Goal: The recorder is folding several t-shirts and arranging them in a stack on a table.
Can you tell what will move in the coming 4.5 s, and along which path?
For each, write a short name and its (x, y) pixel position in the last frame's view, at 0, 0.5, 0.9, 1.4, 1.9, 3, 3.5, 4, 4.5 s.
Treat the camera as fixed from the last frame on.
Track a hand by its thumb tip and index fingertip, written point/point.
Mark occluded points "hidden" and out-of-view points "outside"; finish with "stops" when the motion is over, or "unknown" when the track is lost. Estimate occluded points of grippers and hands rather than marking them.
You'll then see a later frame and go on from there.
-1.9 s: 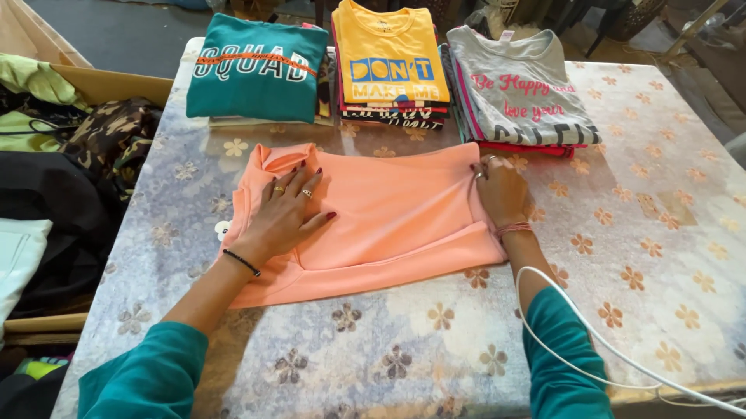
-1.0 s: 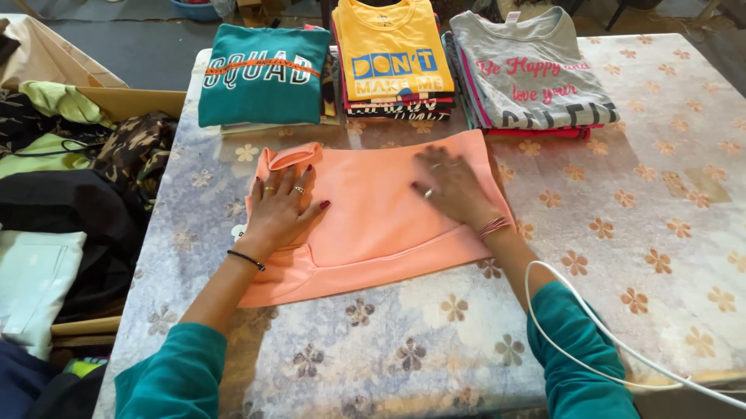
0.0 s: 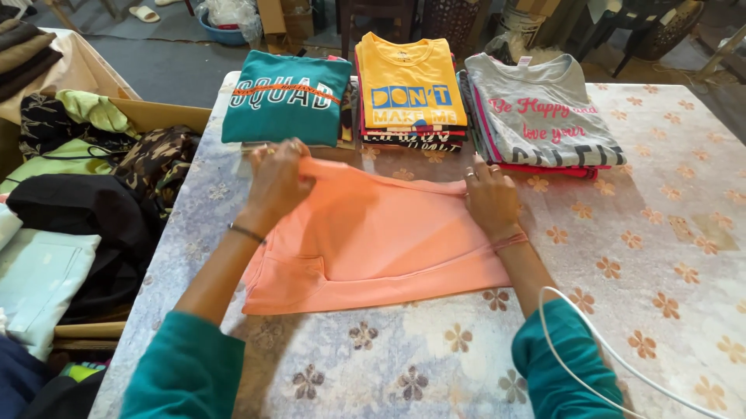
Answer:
peach t-shirt with WOW lettering: (379, 239) (385, 251) (393, 249) (387, 240) (384, 243) (385, 235) stops
left hand: (311, 176)/(307, 155) (275, 224)/(287, 237) (291, 206)/(277, 194) (283, 187)/(274, 186) (367, 224)/(359, 211) (272, 168)/(281, 161) (273, 178)/(259, 195) (289, 186)/(268, 199) (272, 182)/(268, 187)
right hand: (471, 187)/(470, 169) (495, 212)/(491, 206) (500, 208)/(510, 197) (510, 195)/(511, 191) (435, 219)/(437, 193) (465, 211)/(481, 178) (464, 214)/(479, 181) stops

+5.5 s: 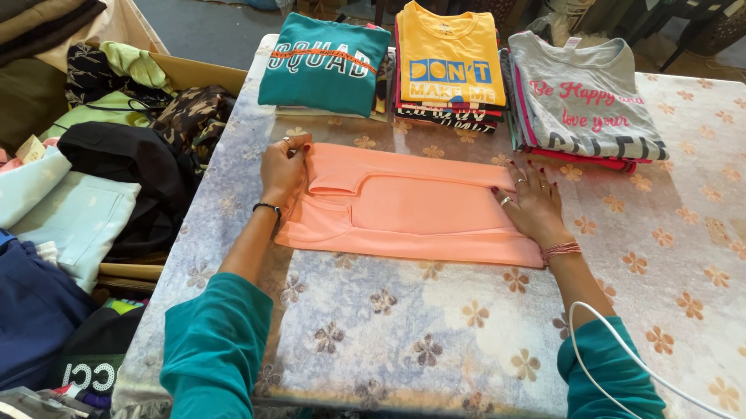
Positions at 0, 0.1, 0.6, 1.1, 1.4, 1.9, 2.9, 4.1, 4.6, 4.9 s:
peach t-shirt with WOW lettering: (410, 205) (411, 206) (409, 205) (412, 212) (406, 215) (422, 217) (349, 199) (416, 153) (408, 217) (407, 221)
left hand: (306, 145)/(308, 138) (306, 146)/(305, 136) (370, 176)/(346, 143) (489, 280)/(489, 239) (528, 269)/(522, 259) (535, 266)/(529, 261) (305, 204)/(295, 191) (358, 111)/(347, 104) (359, 282)/(363, 263) (341, 197)/(344, 188)
right hand: (495, 194)/(513, 163) (495, 195)/(512, 163) (493, 194)/(511, 161) (549, 183)/(542, 171) (530, 190)/(540, 181) (558, 178)/(561, 180) (318, 132)/(323, 133) (501, 127)/(503, 123) (488, 268)/(471, 255) (490, 246)/(480, 242)

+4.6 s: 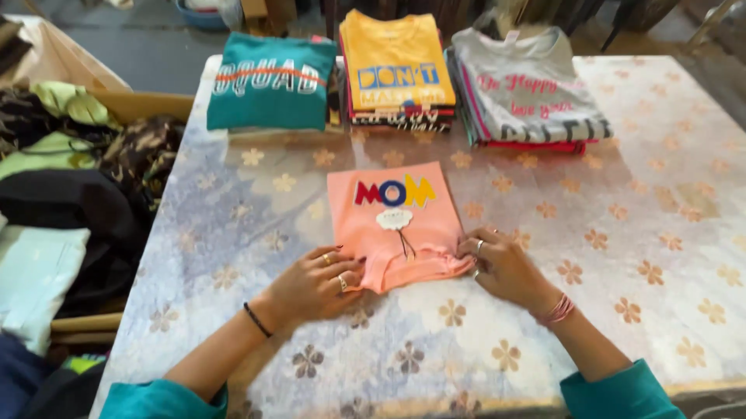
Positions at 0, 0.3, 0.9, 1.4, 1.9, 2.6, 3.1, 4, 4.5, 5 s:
left hand: (356, 301)/(358, 281) (325, 216)/(326, 205) (341, 182)/(333, 176) (336, 168)/(333, 170) (336, 169)/(329, 168) (325, 163)/(314, 152) (346, 186)/(338, 162) (334, 178)/(326, 173) (328, 170)/(319, 155) (323, 238)/(323, 223)
right hand: (482, 266)/(464, 255) (481, 244)/(470, 240) (440, 176)/(446, 172) (449, 165)/(447, 165) (447, 168)/(447, 166) (448, 165)/(451, 159) (432, 180)/(444, 178) (437, 173)/(443, 171) (442, 168)/(450, 156) (421, 228)/(414, 218)

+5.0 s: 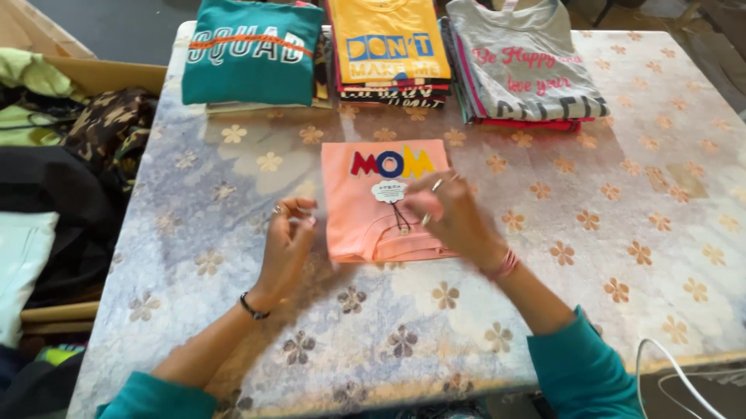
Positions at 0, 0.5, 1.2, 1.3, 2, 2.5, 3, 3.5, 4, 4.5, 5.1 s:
peach t-shirt with WOW lettering: (388, 200) (382, 205) (386, 206) (385, 206) (392, 209) (394, 205) (393, 205) (395, 211) (409, 221) (411, 222) (369, 212)
left hand: (311, 222)/(311, 207) (337, 252)/(329, 246) (320, 236)/(314, 230) (322, 232)/(310, 224) (341, 275)/(345, 263) (348, 245)/(346, 234) (343, 153)/(326, 142) (332, 173)/(319, 168) (359, 165)/(340, 160) (348, 229)/(347, 215) (288, 188)/(269, 171)
right hand: (414, 210)/(407, 200) (357, 247)/(355, 237) (352, 253)/(347, 242) (349, 257)/(343, 243) (413, 207)/(416, 169) (455, 168)/(455, 158) (438, 213)/(459, 205) (460, 214)/(452, 218) (480, 192)/(478, 203) (442, 163)/(440, 160) (351, 322)/(335, 274)

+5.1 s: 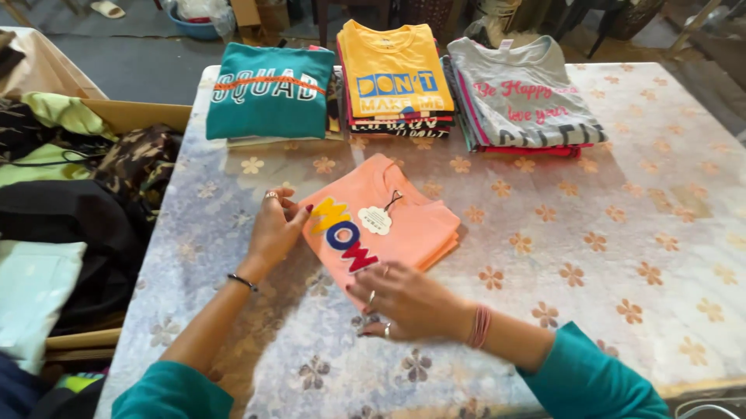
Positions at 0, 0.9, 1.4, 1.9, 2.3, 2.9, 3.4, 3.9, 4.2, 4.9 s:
peach t-shirt with WOW lettering: (382, 228) (391, 267) (394, 261) (395, 262) (395, 259) (399, 240) stops
left hand: (306, 208)/(289, 193) (331, 205)/(324, 223) (343, 198)/(340, 195) (344, 209)/(333, 202) (350, 200)/(341, 207) (337, 191)/(318, 184) (337, 191)/(331, 190) (347, 218)/(341, 209) (351, 233)/(352, 225) (350, 232)/(353, 225)
right hand: (367, 333)/(351, 286) (440, 220)/(438, 214) (454, 210)/(456, 219) (444, 219)/(459, 216) (444, 215)/(449, 218) (449, 195)/(451, 201) (453, 190)/(453, 198) (438, 220)/(456, 218) (438, 228)/(459, 240) (452, 221)/(450, 189)

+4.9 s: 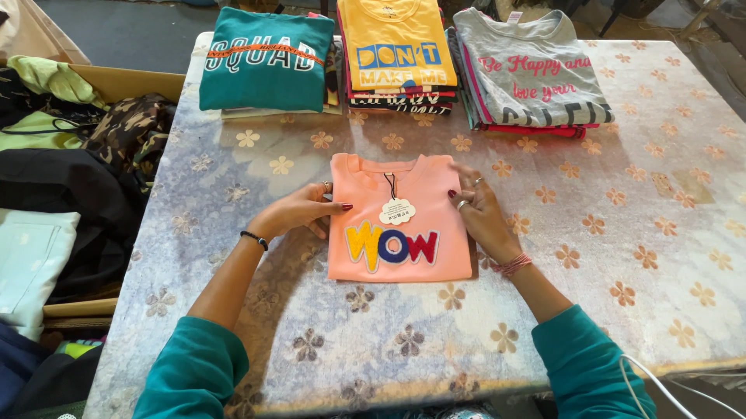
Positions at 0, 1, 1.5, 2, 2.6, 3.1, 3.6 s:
peach t-shirt with WOW lettering: (397, 216) (396, 218) (402, 218) (413, 230) (447, 95) (359, 23) (384, 38)
left hand: (349, 206)/(352, 199) (346, 217)/(337, 186) (360, 211)/(346, 189) (421, 229)/(414, 195) (334, 170)/(336, 156) (332, 186)/(331, 164) (331, 184)/(330, 160)
right hand: (454, 199)/(453, 165) (446, 215)/(430, 191) (435, 217)/(431, 188) (418, 229)/(406, 216) (450, 88)/(450, 71) (346, 21)/(362, 5) (415, 35)/(416, 23)

